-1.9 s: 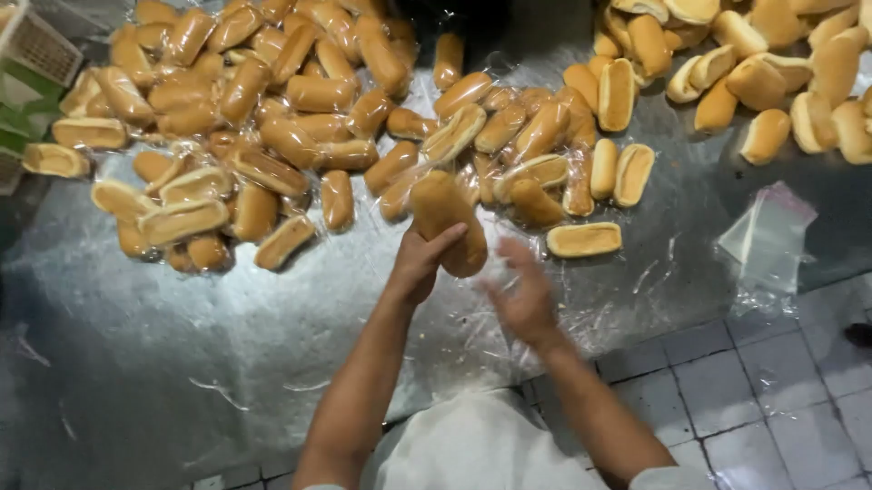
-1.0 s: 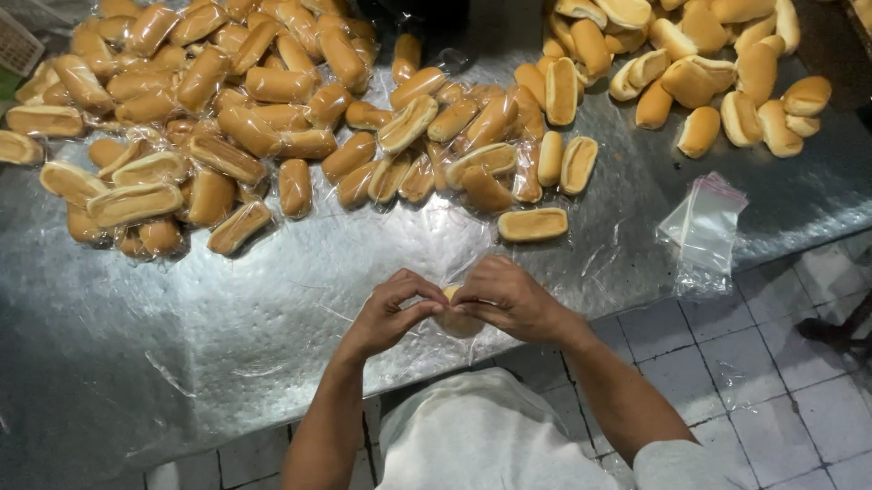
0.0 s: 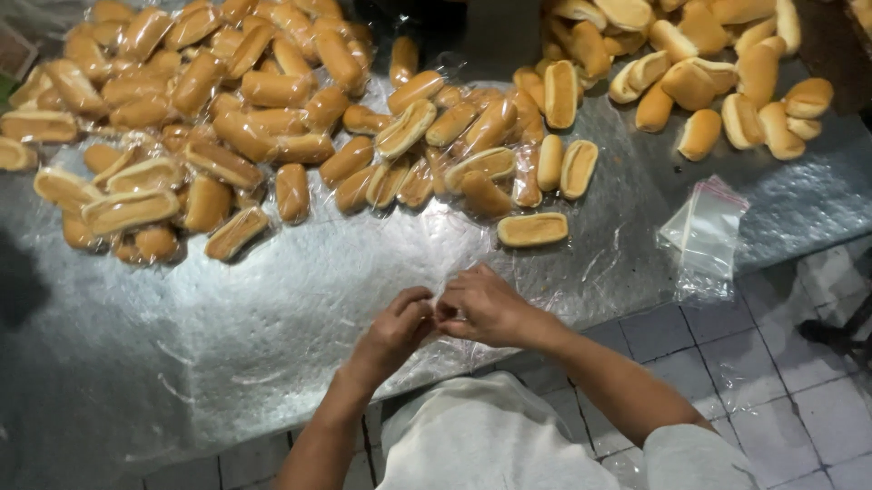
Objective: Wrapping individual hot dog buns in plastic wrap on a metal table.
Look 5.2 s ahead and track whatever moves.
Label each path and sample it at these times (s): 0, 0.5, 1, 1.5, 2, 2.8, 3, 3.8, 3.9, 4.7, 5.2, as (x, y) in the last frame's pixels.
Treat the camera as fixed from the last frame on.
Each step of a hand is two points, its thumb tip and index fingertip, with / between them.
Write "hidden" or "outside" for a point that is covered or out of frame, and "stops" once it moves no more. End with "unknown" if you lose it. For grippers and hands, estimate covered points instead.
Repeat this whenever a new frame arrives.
hot dog bun in clear plastic: (436, 318) (436, 294) (394, 258) (287, 256) (159, 200) stops
hot dog bun in clear plastic: hidden (426, 167) (426, 167) (426, 165) (368, 212) (434, 298) (447, 314) (432, 337) (431, 329) (408, 299) (421, 301)
left hand: (434, 319)/(432, 314) (407, 257)/(404, 257) (380, 265)/(379, 272) (253, 272)/(255, 267) (386, 264)/(387, 242) (426, 300)/(422, 291) (432, 307)/(428, 296) (429, 331)/(426, 332) (433, 327)/(431, 329) (383, 261)/(383, 267) (401, 321)/(400, 318)
right hand: (435, 329)/(448, 322) (562, 218)/(564, 222) (421, 272)/(425, 248) (432, 220)/(431, 189) (370, 235)/(370, 228) (445, 287)/(440, 284) (458, 295)/(452, 290) (436, 325)/(441, 322) (433, 330)/(440, 324) (440, 303)/(430, 253) (438, 313)/(438, 316)

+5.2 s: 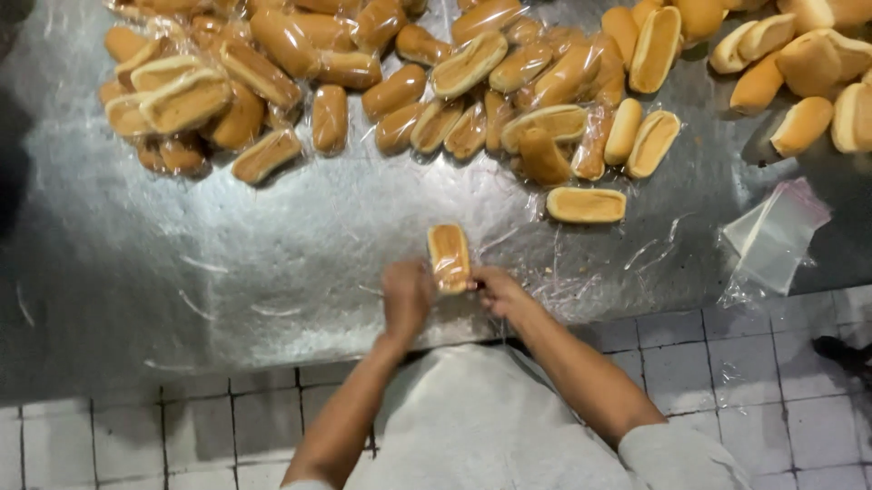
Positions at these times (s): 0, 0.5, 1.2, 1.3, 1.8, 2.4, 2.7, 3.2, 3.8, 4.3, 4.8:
hot dog bun in clear plastic: (450, 259) (295, 137) (280, 113) stops
hot dog bun in clear plastic: (542, 155) (534, 156) (454, 258) (477, 277) (493, 290) (482, 269) (446, 271) (424, 266) (96, 4) (72, 21) (72, 21)
hot dog bun in clear plastic: (435, 127) (435, 127) (435, 127) (435, 127) (435, 127) (435, 127) (435, 127) (435, 127) (420, 118) (418, 251) (482, 273)
left hand: (427, 276)/(426, 273) (289, 212)/(246, 198) (461, 280)/(461, 236) (476, 283)/(474, 216) (470, 276)/(464, 282) (454, 243)/(452, 243) (437, 200)/(434, 204) (439, 298)/(441, 263) (322, 237)/(316, 234) (439, 257)/(422, 221) (466, 262)/(465, 253)
right hand: (465, 275)/(464, 277) (523, 186)/(559, 158) (467, 236)/(468, 224) (472, 259)/(472, 252) (509, 283)/(509, 281) (620, 214)/(619, 217) (476, 214)/(476, 209) (449, 269)/(447, 272) (404, 158)/(404, 159) (434, 246)/(433, 193) (500, 263)/(498, 255)

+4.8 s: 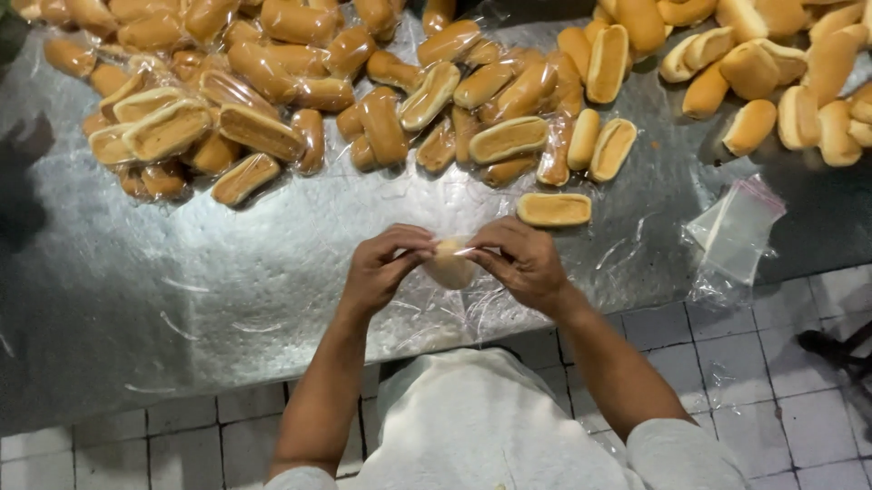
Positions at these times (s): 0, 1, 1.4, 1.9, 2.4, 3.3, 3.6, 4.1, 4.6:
hot dog bun in clear plastic: (450, 263) (482, 275) (472, 289) (408, 245) (385, 263) (232, 149) stops
hot dog bun in clear plastic: (383, 129) (383, 129) (383, 129) (383, 129) (383, 129) (420, 290) (441, 259) (456, 284) (413, 232)
left hand: (435, 254)/(434, 245) (482, 282)/(478, 286) (463, 272)/(458, 272) (380, 186)/(382, 194) (384, 273)/(374, 258) (413, 269)/(408, 262) (426, 275)/(423, 270) (452, 290)/(454, 285) (425, 257)/(423, 255)
right hand: (465, 252)/(464, 245) (478, 291)/(484, 282) (509, 276)/(509, 278) (433, 196)/(432, 197) (431, 239)/(433, 248) (428, 258)/(425, 256) (454, 275)/(452, 272) (454, 308)/(459, 301) (435, 278)/(418, 242)

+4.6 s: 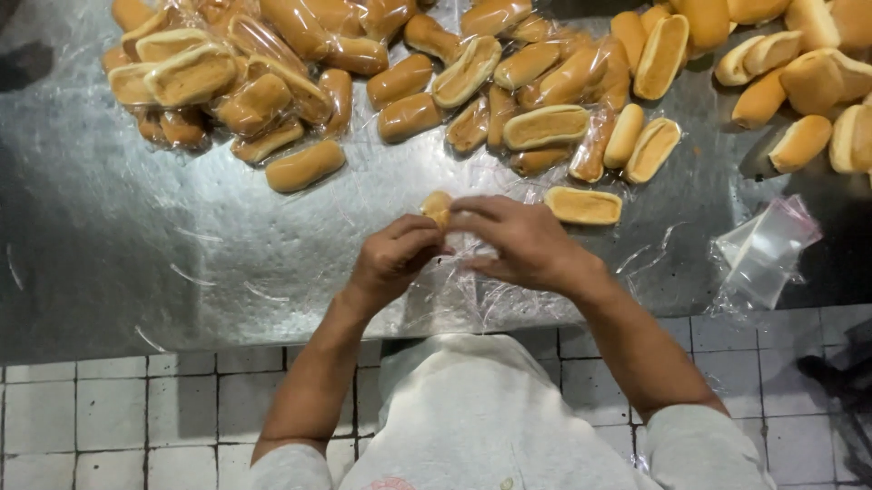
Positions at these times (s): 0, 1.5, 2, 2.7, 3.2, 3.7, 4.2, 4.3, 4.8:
hot dog bun in clear plastic: (437, 214) (446, 234) (447, 236) (400, 231) (182, 70) stops
hot dog bun in clear plastic: (305, 166) (305, 166) (305, 166) (305, 166) (292, 149) (382, 202) (507, 309) (493, 304) (404, 309)
left hand: (449, 243)/(448, 241) (451, 252)/(449, 248) (437, 181)/(433, 186) (397, 247)/(395, 244) (327, 201)/(307, 157) (423, 265)/(391, 216) (477, 295)/(477, 290) (460, 279)/(461, 273) (421, 284)/(419, 283)
right hand: (457, 265)/(444, 226) (447, 260)/(464, 258) (475, 237)/(467, 191) (442, 227)/(440, 237) (394, 223)/(395, 230) (400, 222)/(404, 221) (492, 290)/(486, 282) (496, 287)/(492, 279) (453, 311)/(452, 306)

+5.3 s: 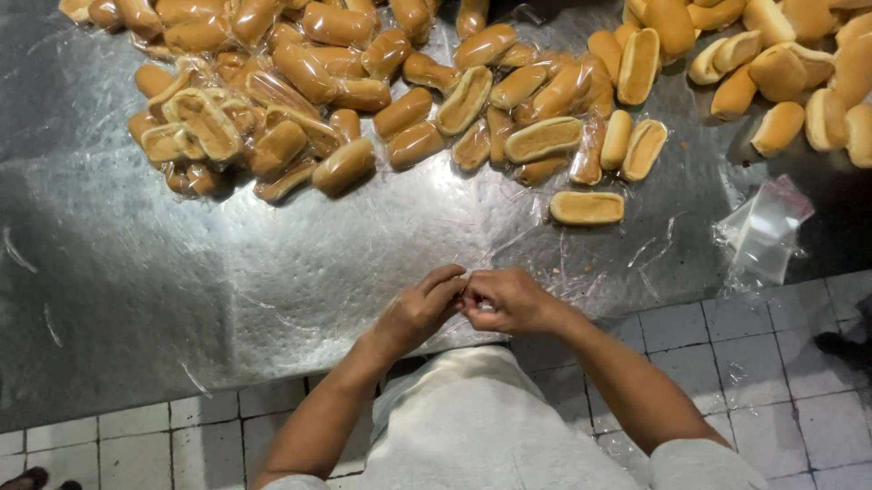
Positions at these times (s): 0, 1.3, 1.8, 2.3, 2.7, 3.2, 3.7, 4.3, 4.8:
hot dog bun in clear plastic: (462, 294) (423, 244) (248, 31) (239, 60) stops
hot dog bun in clear plastic: (343, 166) (343, 166) (356, 177) (445, 192) (470, 277) (473, 265) (462, 291) (437, 266) (461, 263)
left hand: (463, 299)/(467, 282) (401, 244)/(398, 240) (367, 210)/(343, 189) (461, 233)/(418, 190) (477, 308)/(465, 249) (463, 281)/(461, 273) (460, 300)/(460, 295) (459, 280)/(460, 274) (442, 235)/(435, 240)
right hand: (463, 313)/(474, 310) (506, 245)/(504, 249) (672, 383)/(649, 375) (493, 242)/(504, 188) (469, 292)/(466, 288) (495, 277)/(489, 272) (466, 313)/(475, 307) (458, 300)/(467, 290) (529, 250)/(525, 211)

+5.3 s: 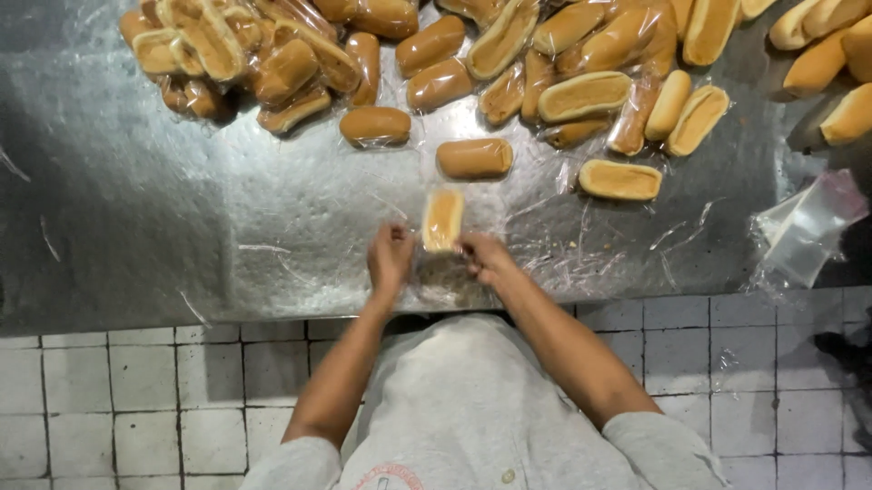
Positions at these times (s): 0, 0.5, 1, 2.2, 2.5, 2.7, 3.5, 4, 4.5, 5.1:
hot dog bun in clear plastic: (441, 220) (284, 77) outside stops
hot dog bun in clear plastic: (474, 158) (474, 158) (481, 133) (466, 232) (469, 265) (473, 256) (469, 238) outside outside outside
hot dog bun in clear plastic: (375, 127) (375, 127) (375, 127) (375, 127) (375, 127) (375, 127) (375, 127) (380, 128) (472, 169) (464, 266)
left hand: (423, 243)/(412, 242) (332, 172)/(348, 178) (480, 132)/(454, 128) (453, 218)/(447, 229) (468, 259)/(472, 241) (461, 231)/(454, 228) (454, 261)/(454, 248) (390, 136)/(372, 108) (481, 197)/(467, 154) (470, 291)/(469, 221)
right hand: (453, 241)/(455, 244) (610, 376)/(613, 366) (609, 290)/(619, 281) (489, 232)/(490, 230) (463, 271)/(480, 262) (549, 243)/(547, 242) (477, 253)/(478, 254) (678, 293)/(668, 297) (540, 241)/(571, 204) (472, 276)/(467, 269)

